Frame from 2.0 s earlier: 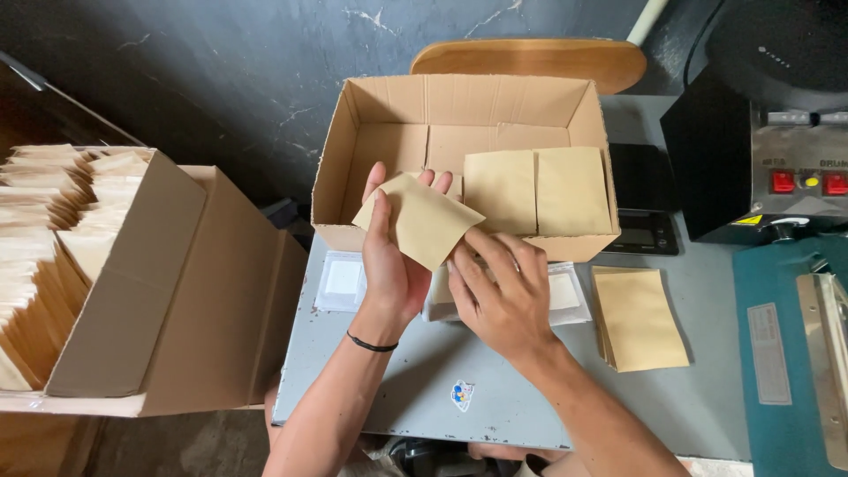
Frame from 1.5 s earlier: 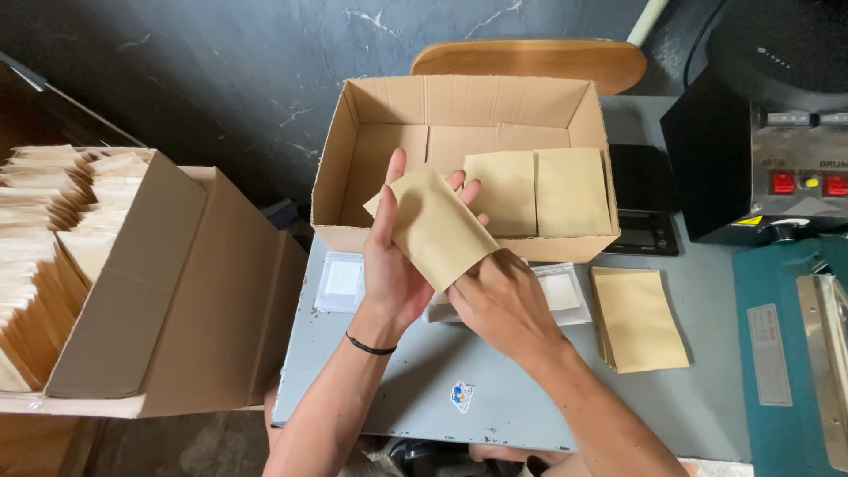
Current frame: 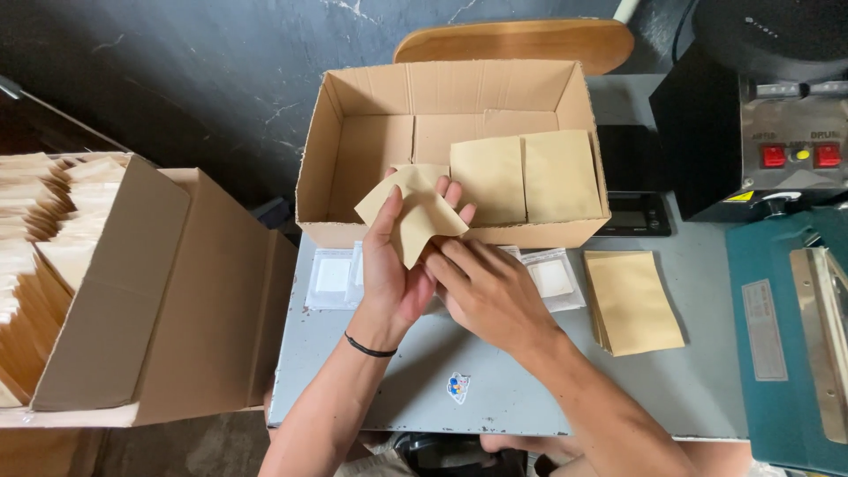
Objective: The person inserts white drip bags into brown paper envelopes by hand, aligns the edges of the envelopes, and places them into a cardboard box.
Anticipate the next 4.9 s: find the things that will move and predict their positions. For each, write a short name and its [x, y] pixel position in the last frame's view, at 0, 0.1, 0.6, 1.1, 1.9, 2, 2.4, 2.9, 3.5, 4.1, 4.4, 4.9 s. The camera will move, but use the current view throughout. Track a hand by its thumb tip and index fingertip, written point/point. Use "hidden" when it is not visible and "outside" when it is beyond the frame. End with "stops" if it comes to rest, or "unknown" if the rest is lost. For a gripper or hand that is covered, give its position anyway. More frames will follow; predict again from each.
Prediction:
brown paper envelope: [412, 212] [410, 213] [415, 218] [417, 220] [428, 223] [431, 222] [431, 223] [405, 210] [368, 194] [372, 195] stops
white drip bag: [551, 278] [551, 278] [551, 278] [551, 278] [551, 278] [552, 279] [552, 275] [569, 274] [442, 260] [431, 268] [429, 271] [428, 276]
left hand: [398, 189]/[400, 170] [396, 186]/[397, 169] [417, 198]/[437, 186] [418, 203]/[443, 192] [432, 203]/[449, 186] [435, 204]/[450, 186] [435, 207]/[448, 187] [405, 193]/[422, 175] [365, 185]/[392, 165] [372, 189]/[412, 162] [367, 185]/[416, 159] [366, 183]/[425, 156]
right hand: [439, 264]/[425, 256] [444, 261]/[421, 251] [456, 279]/[422, 259] [456, 280]/[428, 260] [542, 293]/[579, 272] [540, 295]/[582, 270] [537, 296]/[578, 269] [576, 267]/[577, 267] [451, 251]/[443, 248] [434, 255]/[428, 256] [433, 256]/[427, 257] [430, 260]/[424, 260]

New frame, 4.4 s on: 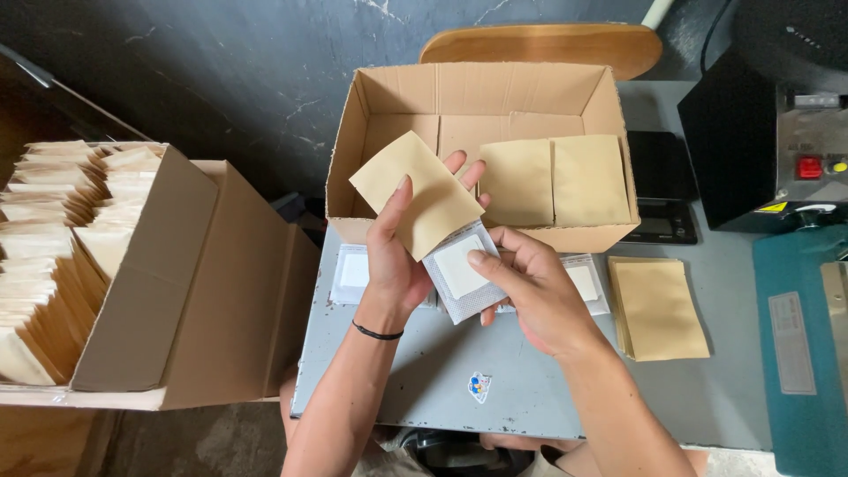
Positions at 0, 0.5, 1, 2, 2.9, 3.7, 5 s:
brown paper envelope: [416, 195] [419, 196] [417, 196] [417, 196] [426, 197] [437, 200] [436, 197]
white drip bag: [465, 270] [464, 275] [465, 274] [467, 272] [476, 270] [479, 262] [480, 259]
left hand: [411, 183]/[457, 160] [410, 181]/[465, 157] [407, 182]/[463, 158] [405, 182]/[458, 160] [421, 185]/[474, 162] [455, 209]/[475, 169] [460, 212]/[475, 161]
right hand: [470, 256]/[462, 257] [468, 260]/[459, 259] [472, 262]/[473, 237] [480, 259]/[492, 198] [487, 258]/[511, 185] [490, 260]/[510, 193] [485, 258]/[503, 205]

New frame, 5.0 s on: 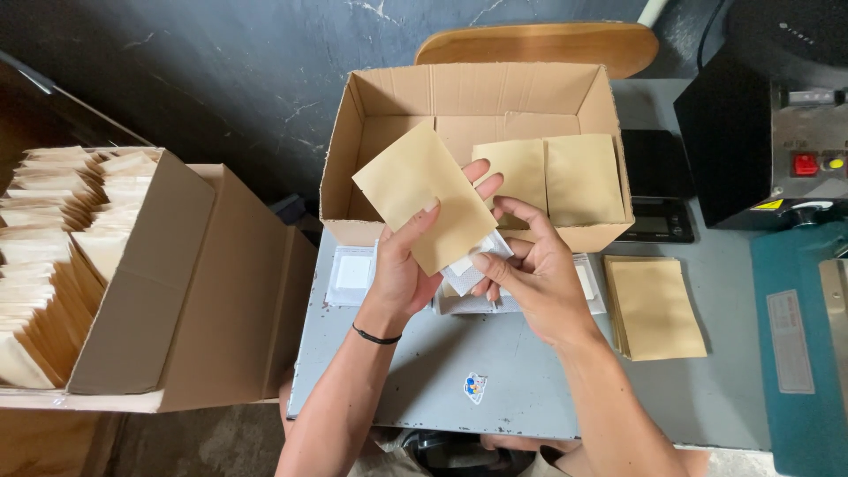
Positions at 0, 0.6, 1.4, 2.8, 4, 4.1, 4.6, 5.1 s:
brown paper envelope: [424, 197] [431, 200] [439, 207] [424, 207] [431, 207] [431, 207] [429, 203] [459, 227]
white drip bag: [470, 258] [474, 261] [476, 272] [446, 250] hidden hidden hidden hidden
left hand: [448, 212]/[464, 161] [451, 211]/[467, 155] [460, 221]/[466, 152] [397, 175]/[407, 155] [398, 178]/[412, 151] [398, 176]/[415, 151] [421, 183]/[460, 161] [464, 200]/[459, 196]
right hand: [476, 257]/[494, 205] [477, 257]/[495, 205] [479, 251]/[494, 207] [470, 235]/[453, 240] [467, 240]/[465, 238] [467, 240]/[465, 238] [461, 258]/[469, 248] [481, 264]/[492, 272]

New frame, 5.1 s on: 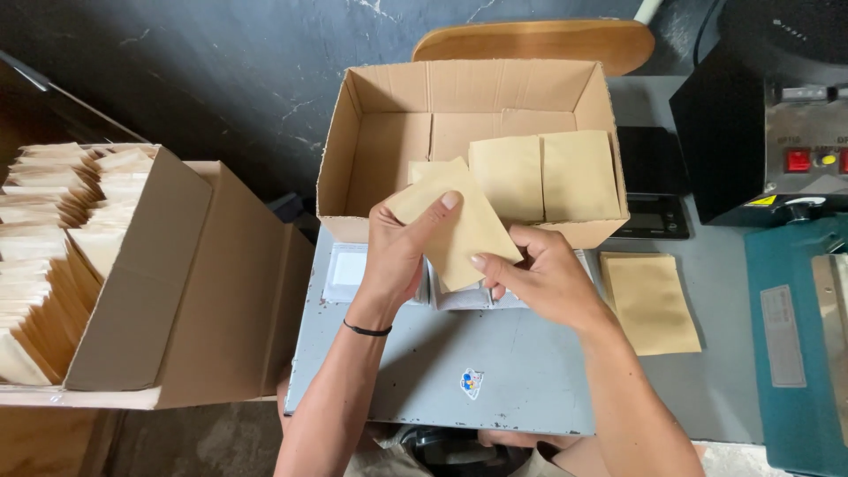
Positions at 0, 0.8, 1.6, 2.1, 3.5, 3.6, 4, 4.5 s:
brown paper envelope: [454, 224] [452, 223] [506, 162] [506, 163] [489, 164] [491, 166] [492, 195] [498, 207]
left hand: [459, 197]/[455, 193] [458, 199]/[427, 164] [490, 219]/[497, 227] [490, 221]/[493, 232] [490, 218]/[495, 229] [494, 221]/[499, 228] [500, 220]/[491, 202] [495, 216]/[491, 208]
right hand: [476, 260]/[487, 269] [473, 257]/[481, 273] [515, 212]/[511, 243] [514, 212]/[511, 246] [524, 214]/[523, 232] [524, 213]/[524, 228] [507, 227]/[517, 222] [497, 235]/[518, 235]

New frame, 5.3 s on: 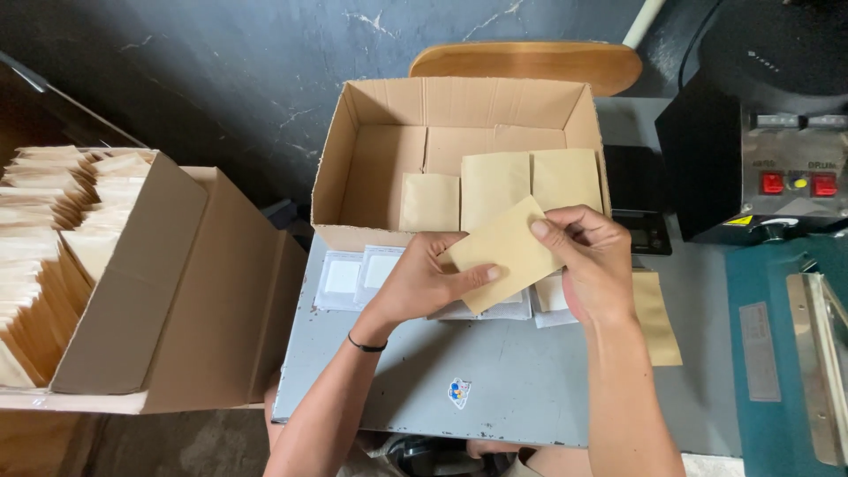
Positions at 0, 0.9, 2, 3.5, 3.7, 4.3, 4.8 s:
brown paper envelope: [504, 254] [416, 191] [428, 203] [430, 193] stops
brown paper envelope: [653, 319] [653, 319] [653, 319] [679, 322] [684, 324] [676, 329] [637, 242]
left hand: [501, 275]/[497, 269] [397, 190]/[391, 174] [415, 208]/[397, 177] [606, 353]/[617, 330] [626, 369]/[630, 334] [630, 369]/[621, 331] [592, 282]/[590, 279]
right hand: [533, 224]/[539, 220] [550, 208]/[556, 204] [541, 210]/[545, 205] [632, 318]/[647, 325] [648, 329]/[705, 309] [664, 317]/[684, 327] [648, 234]/[617, 241]

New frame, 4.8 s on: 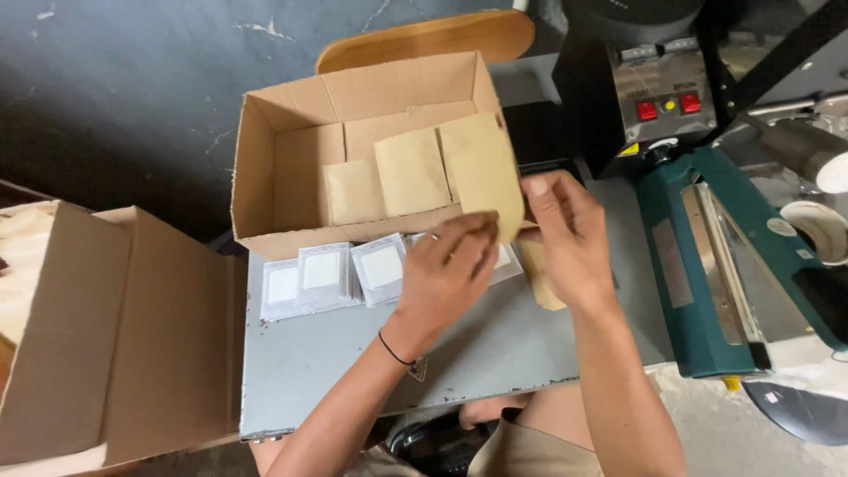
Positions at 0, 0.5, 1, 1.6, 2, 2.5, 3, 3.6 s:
brown paper envelope: [492, 186] [378, 176] [369, 182] [361, 181] [348, 175] stops
left hand: [498, 235]/[494, 233] [379, 183]/[389, 181] [382, 200]/[388, 204] [384, 203]/[387, 206] [387, 203]/[384, 198] [389, 207]/[391, 202] [394, 210]/[392, 201] [386, 208]/[391, 208]
right hand: [535, 180]/[515, 193] [406, 181]/[393, 163] [387, 218]/[396, 199] [399, 225]/[400, 206] [397, 217]/[392, 203] [408, 218]/[408, 208] [412, 222]/[412, 207] [403, 219]/[405, 207]

